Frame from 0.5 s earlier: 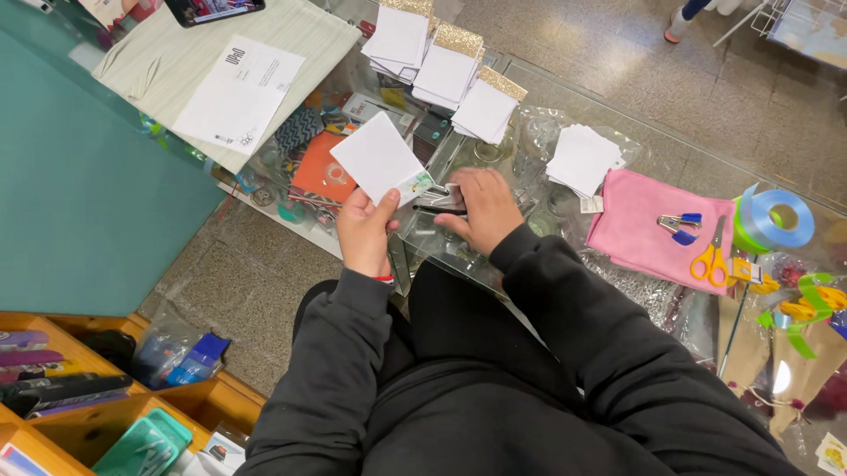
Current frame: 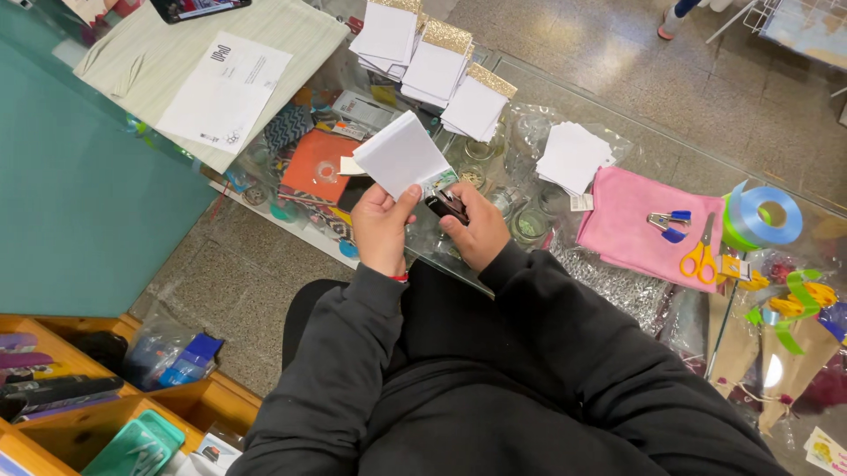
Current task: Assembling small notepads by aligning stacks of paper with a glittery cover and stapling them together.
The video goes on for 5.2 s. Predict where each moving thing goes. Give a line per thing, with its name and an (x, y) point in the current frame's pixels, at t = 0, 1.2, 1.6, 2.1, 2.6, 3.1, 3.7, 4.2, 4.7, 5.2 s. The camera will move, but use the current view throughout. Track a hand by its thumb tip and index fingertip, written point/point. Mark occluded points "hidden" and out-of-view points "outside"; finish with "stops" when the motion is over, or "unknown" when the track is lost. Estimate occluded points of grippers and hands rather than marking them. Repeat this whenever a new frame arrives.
white paper notepad with green patterned cover: (402, 156) (423, 145) (428, 142) (429, 145) (431, 141) (415, 144) (394, 142) (429, 152) (447, 169) (478, 97)
black and silver stapler: (446, 204) (468, 200) (475, 196) (476, 195) (468, 196) (443, 211) (431, 207) (465, 196) stops
left hand: (419, 184)/(408, 177) (437, 181)/(426, 176) (511, 242)/(460, 183) (511, 232)/(465, 185) (507, 228)/(476, 190) (428, 188)/(426, 187) (394, 182)/(386, 171) (401, 189)/(398, 175) (416, 186)/(424, 148) (462, 236)/(466, 235)
right hand: (439, 218)/(444, 195) (448, 207)/(454, 211) (457, 206)/(456, 219) (460, 204)/(459, 220) (463, 197)/(461, 218) (437, 220)/(447, 205) (426, 226)/(454, 191) (424, 225)/(455, 173) (461, 174)/(459, 170) (488, 109)/(491, 117)

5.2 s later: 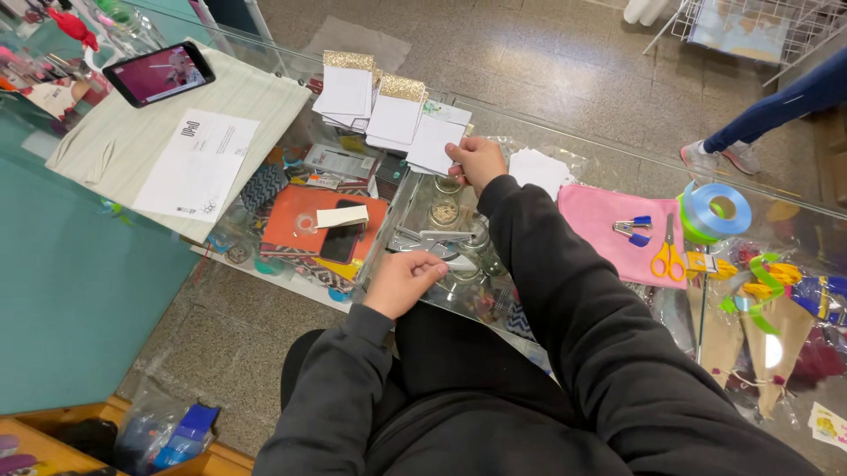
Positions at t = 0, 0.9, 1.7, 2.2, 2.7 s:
left hand: (441, 270)/(445, 268) (445, 266)/(450, 245) (444, 263)/(447, 240) (444, 265)/(447, 235) (443, 263)/(445, 231)
right hand: (448, 147)/(453, 153) (520, 187)/(518, 181) (529, 200)/(530, 200) (528, 200)/(531, 202) (533, 197)/(531, 193)

